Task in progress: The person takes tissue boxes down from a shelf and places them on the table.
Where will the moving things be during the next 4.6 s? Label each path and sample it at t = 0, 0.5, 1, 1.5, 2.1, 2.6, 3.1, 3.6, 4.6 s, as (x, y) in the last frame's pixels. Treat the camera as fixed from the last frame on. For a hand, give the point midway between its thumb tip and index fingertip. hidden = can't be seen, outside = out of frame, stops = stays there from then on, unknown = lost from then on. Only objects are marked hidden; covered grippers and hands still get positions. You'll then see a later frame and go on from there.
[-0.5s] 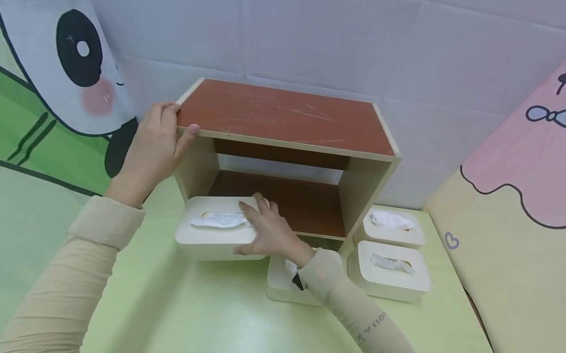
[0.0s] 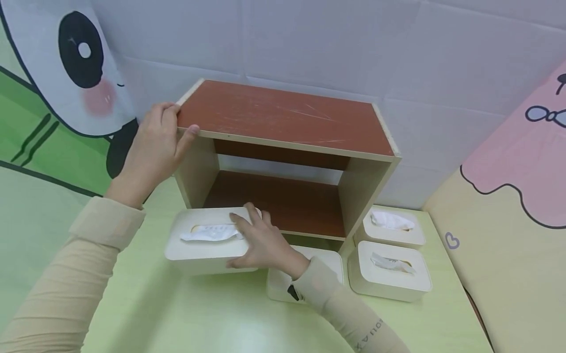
cream plastic tissue box: (213, 239) (209, 250) (211, 254) (213, 257) (217, 257) (218, 259) stops
right hand: (221, 239) (216, 249) (217, 253) (218, 257) (220, 258) (222, 259) (223, 262) (223, 262) (247, 238)

